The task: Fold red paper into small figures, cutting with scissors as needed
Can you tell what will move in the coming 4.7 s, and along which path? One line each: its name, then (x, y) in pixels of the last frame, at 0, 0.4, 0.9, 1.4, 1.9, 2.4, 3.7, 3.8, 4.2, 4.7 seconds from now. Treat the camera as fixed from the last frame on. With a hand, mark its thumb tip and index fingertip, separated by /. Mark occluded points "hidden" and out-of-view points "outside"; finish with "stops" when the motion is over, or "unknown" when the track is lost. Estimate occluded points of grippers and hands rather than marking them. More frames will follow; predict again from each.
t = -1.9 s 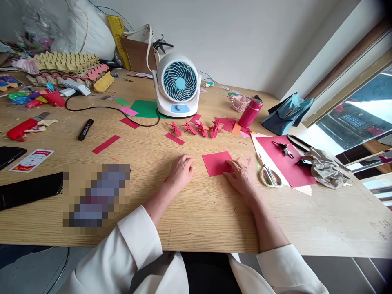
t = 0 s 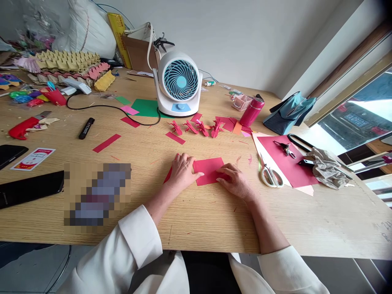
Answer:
red paper sheet: (209, 171) (208, 173) (209, 174) (209, 175) (211, 162) (214, 162) (213, 163) (213, 161) (213, 158) (214, 158)
left hand: (201, 175)/(196, 163) (204, 176)/(197, 164) (207, 180)/(201, 171) (202, 169)/(205, 165) (200, 165)/(205, 161) (206, 174)/(211, 161) (206, 172)/(210, 163) (206, 171)/(210, 163) (207, 169)/(210, 159) (204, 169)/(211, 158)
right hand: (218, 178)/(215, 172) (217, 178)/(215, 173) (218, 178)/(214, 173) (217, 178)/(214, 174) (218, 177)/(215, 171) (219, 175)/(216, 169) (228, 171)/(222, 169) (228, 171)/(223, 168) (227, 171)/(221, 167) (228, 168)/(225, 164)

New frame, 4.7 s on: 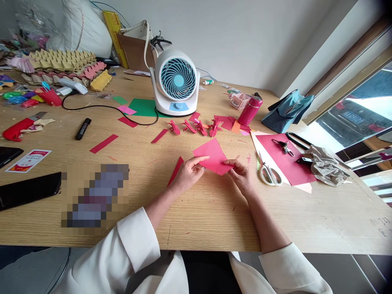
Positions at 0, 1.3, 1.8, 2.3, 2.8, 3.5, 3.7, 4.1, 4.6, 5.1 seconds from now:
red paper sheet: (213, 157) (212, 160) (209, 167) (208, 171) (207, 172) (206, 176) (206, 176) (207, 176) stops
right hand: (226, 167)/(223, 163) (225, 171)/(224, 169) (225, 173)/(224, 177) (224, 175)/(222, 180) (224, 176)/(224, 181) (219, 178)/(224, 182) (218, 178)/(223, 182) (218, 177)/(224, 182) (218, 176)/(225, 181) (219, 175)/(224, 177)

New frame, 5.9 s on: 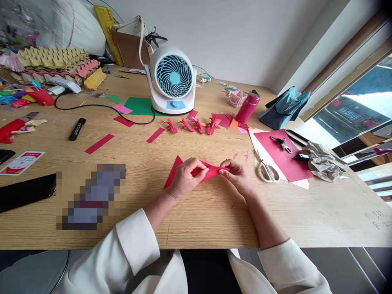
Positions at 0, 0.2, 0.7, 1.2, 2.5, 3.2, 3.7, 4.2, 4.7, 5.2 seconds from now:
left hand: (205, 168)/(204, 171) (206, 169)/(207, 162) (208, 171)/(209, 169) (211, 174)/(208, 175) (208, 170)/(205, 173) (208, 169)/(204, 172) (207, 168)/(203, 172) (208, 169)/(203, 172) (209, 169)/(199, 176) (207, 169)/(201, 173)
right hand: (220, 170)/(222, 170) (220, 170)/(223, 171) (221, 171)/(224, 172) (221, 171)/(225, 172) (224, 167)/(221, 168) (225, 166)/(222, 169) (226, 165)/(223, 171) (223, 168)/(222, 170) (219, 170)/(219, 173) (217, 171)/(220, 175)

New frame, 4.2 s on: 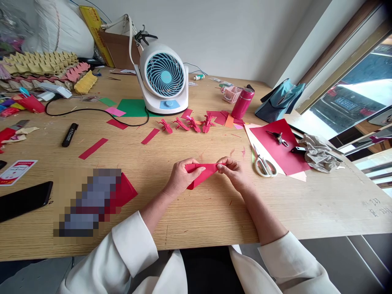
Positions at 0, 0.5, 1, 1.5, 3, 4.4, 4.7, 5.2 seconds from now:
left hand: (204, 168)/(199, 171) (204, 167)/(195, 175) (203, 168)/(197, 172) (200, 170)/(195, 173) (199, 172)/(190, 180) (194, 174)/(190, 179) stops
right hand: (218, 166)/(218, 167) (215, 168)/(216, 171) (213, 169)/(216, 173) (214, 172)/(214, 176) (211, 175)/(205, 176) (210, 174)/(202, 173) stops

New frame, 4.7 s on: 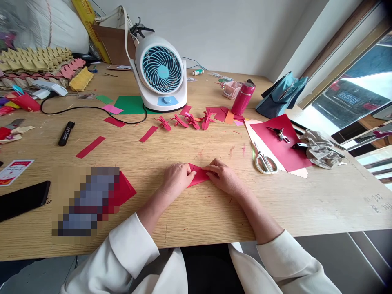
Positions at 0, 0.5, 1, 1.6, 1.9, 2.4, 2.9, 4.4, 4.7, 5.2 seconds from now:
left hand: (193, 172)/(189, 177) (194, 173)/(189, 176) (194, 172)/(189, 176) (194, 173)/(188, 177) (194, 172)/(188, 177) (194, 173)/(189, 176) (196, 174)/(197, 175) (206, 201)/(203, 184) (195, 208)/(192, 188) (205, 203)/(200, 182)
right hand: (209, 173)/(201, 170) (207, 174)/(201, 169) (207, 174)/(199, 169) (206, 175)/(199, 169) (204, 177)/(199, 168) (203, 178)/(198, 168) (202, 178)/(198, 169) (208, 171)/(199, 167) stops

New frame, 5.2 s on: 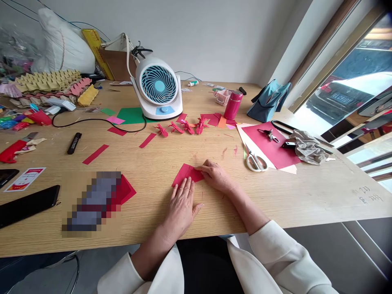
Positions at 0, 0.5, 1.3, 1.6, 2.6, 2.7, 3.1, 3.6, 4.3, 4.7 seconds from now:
red paper sheet: (190, 175) (190, 174) (192, 174) (193, 173) (199, 169) (197, 167) (193, 163) (195, 164) (190, 155) (193, 155)
left hand: (200, 200)/(195, 182) (197, 201)/(195, 183) (196, 201)/(195, 182) (195, 198)/(195, 184) (198, 178)/(195, 163) (199, 174)/(195, 156) (193, 163)/(189, 153) (194, 162)/(190, 157) (198, 164)/(194, 166) (198, 166)/(193, 172)
right hand: (204, 171)/(196, 168) (190, 205)/(189, 181) (209, 189)/(214, 172) (210, 187)/(213, 170) (203, 174)/(203, 168) (204, 172)/(205, 171) (204, 163)/(207, 167) (204, 169)/(210, 172) (197, 166)/(199, 169) (195, 169)/(195, 170)

